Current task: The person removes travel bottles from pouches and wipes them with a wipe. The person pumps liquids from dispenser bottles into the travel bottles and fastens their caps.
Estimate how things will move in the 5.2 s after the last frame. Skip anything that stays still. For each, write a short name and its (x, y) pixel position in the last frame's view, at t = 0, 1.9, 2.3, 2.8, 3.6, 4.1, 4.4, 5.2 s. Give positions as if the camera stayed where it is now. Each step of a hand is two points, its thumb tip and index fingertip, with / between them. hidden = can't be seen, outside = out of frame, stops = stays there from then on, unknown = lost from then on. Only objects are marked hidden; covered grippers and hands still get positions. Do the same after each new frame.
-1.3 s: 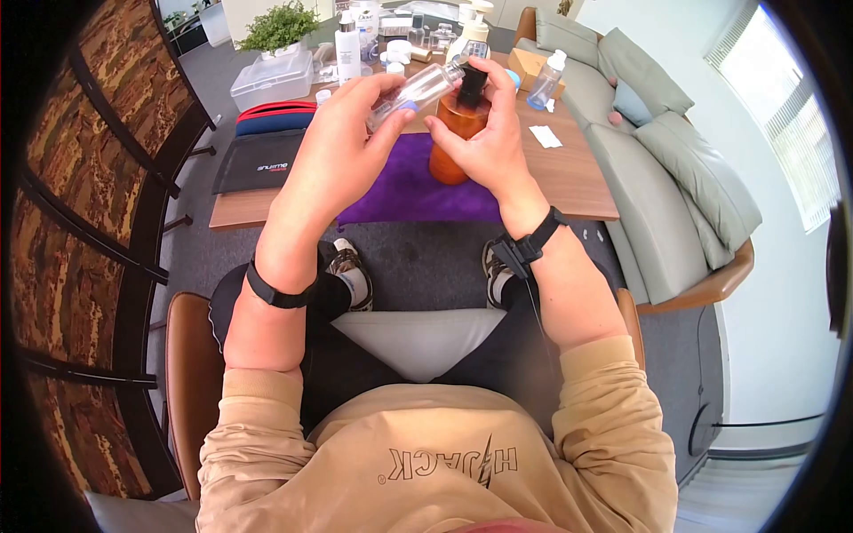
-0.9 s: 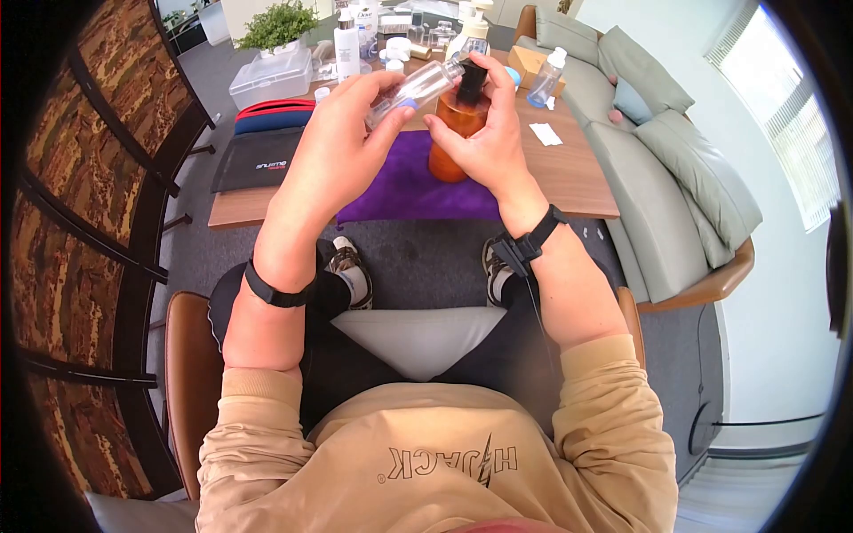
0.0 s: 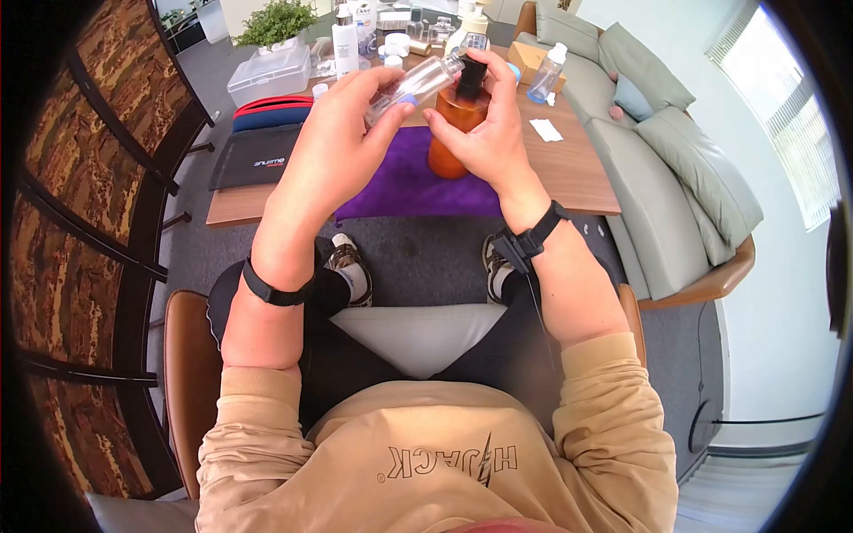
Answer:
clear travel bottle with blue label: (414, 88) (418, 90) (420, 90) (422, 93) (425, 96) stops
left hand: (405, 106)/(397, 78) (414, 111)/(402, 82) (415, 113)/(403, 85) (420, 117)/(408, 87) (424, 120)/(413, 90) stops

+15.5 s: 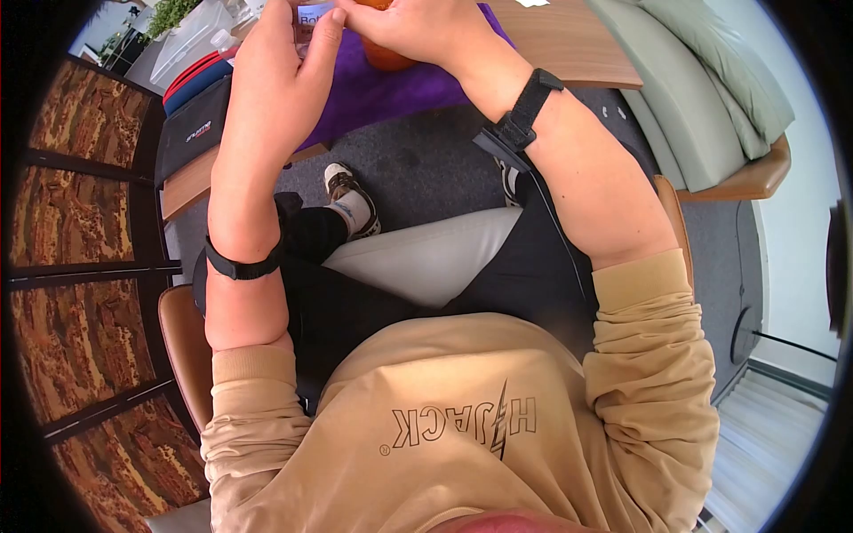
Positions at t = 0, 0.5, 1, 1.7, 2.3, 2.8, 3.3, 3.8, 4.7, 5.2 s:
clear travel bottle with blue label: (315, 11) (314, 11) (314, 10) outside outside stops
left hand: (334, 14)/outside (333, 14)/outside (333, 15)/outside (333, 12)/outside (307, 10)/outside stops
right hand: outside outside outside outside (328, 4)/outside (328, 2)/outside (325, 4)/outside (323, 5)/outside outside (325, 5)/outside

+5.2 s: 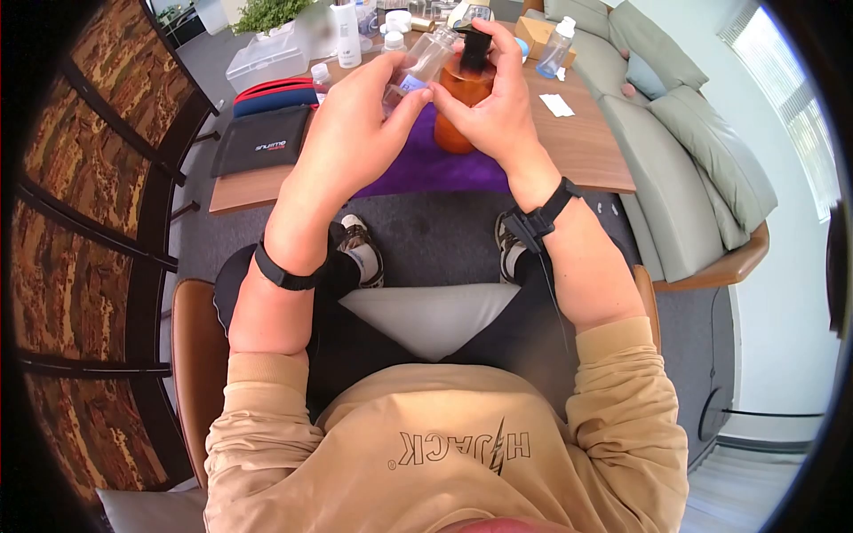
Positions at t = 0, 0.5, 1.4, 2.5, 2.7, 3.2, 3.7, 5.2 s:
clear travel bottle with blue label: (421, 67) (421, 67) (427, 71) (416, 77) (415, 70) (329, 41) (295, 38) (413, 80)
white pump cap with clear cover and dip tube: hidden hidden hidden hidden hidden (337, 106) (346, 136) (488, 38)
left hand: (425, 94)/(409, 61) (426, 92)/(407, 65) (428, 94)/(419, 59) (425, 101)/(398, 60) (414, 93)/(393, 54) (333, 57)/(316, 31) (291, 54)/(282, 31) (410, 104)/(406, 54)
right hand: (430, 89)/(475, 24) (431, 88)/(476, 24) (435, 88)/(476, 28) (430, 96)/(469, 30) (428, 102)/(476, 25) (443, 108)/(487, 43) (374, 146)/(339, 130) (482, 74)/(499, 24)

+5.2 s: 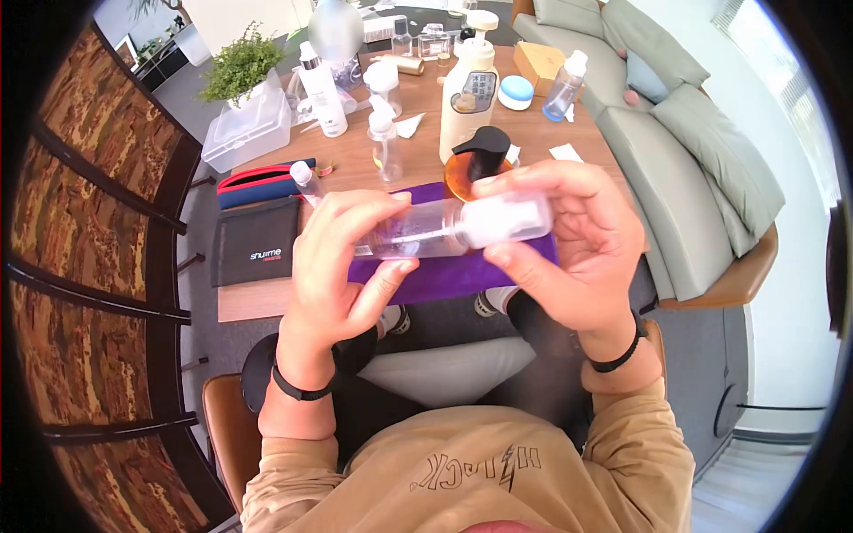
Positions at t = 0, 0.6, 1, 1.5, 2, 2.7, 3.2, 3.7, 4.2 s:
clear travel bottle with blue label: (411, 231) (442, 238) (436, 237) (432, 237) (435, 237) (403, 237) (324, 200) (330, 169) (331, 178)
white pump cap with clear cover and dip tube: (507, 219) (526, 225) (522, 222) (519, 223) (505, 222) (484, 211) (342, 130) (326, 131) (326, 142)
left hand: (411, 256)/(397, 199) (444, 266)/(431, 208) (444, 265)/(425, 207) (439, 264)/(421, 206) (440, 265)/(424, 207) (404, 267)/(391, 202) (330, 234)/(297, 179) (149, 238)/(148, 214) (148, 243)/(144, 220)
right hand: (496, 248)/(520, 174) (509, 260)/(547, 126) (518, 249)/(550, 116) (517, 266)/(565, 106) (519, 254)/(573, 102) (467, 255)/(513, 95) (348, 135)/(336, 85) (324, 141)/(314, 112) (327, 137)/(315, 111)

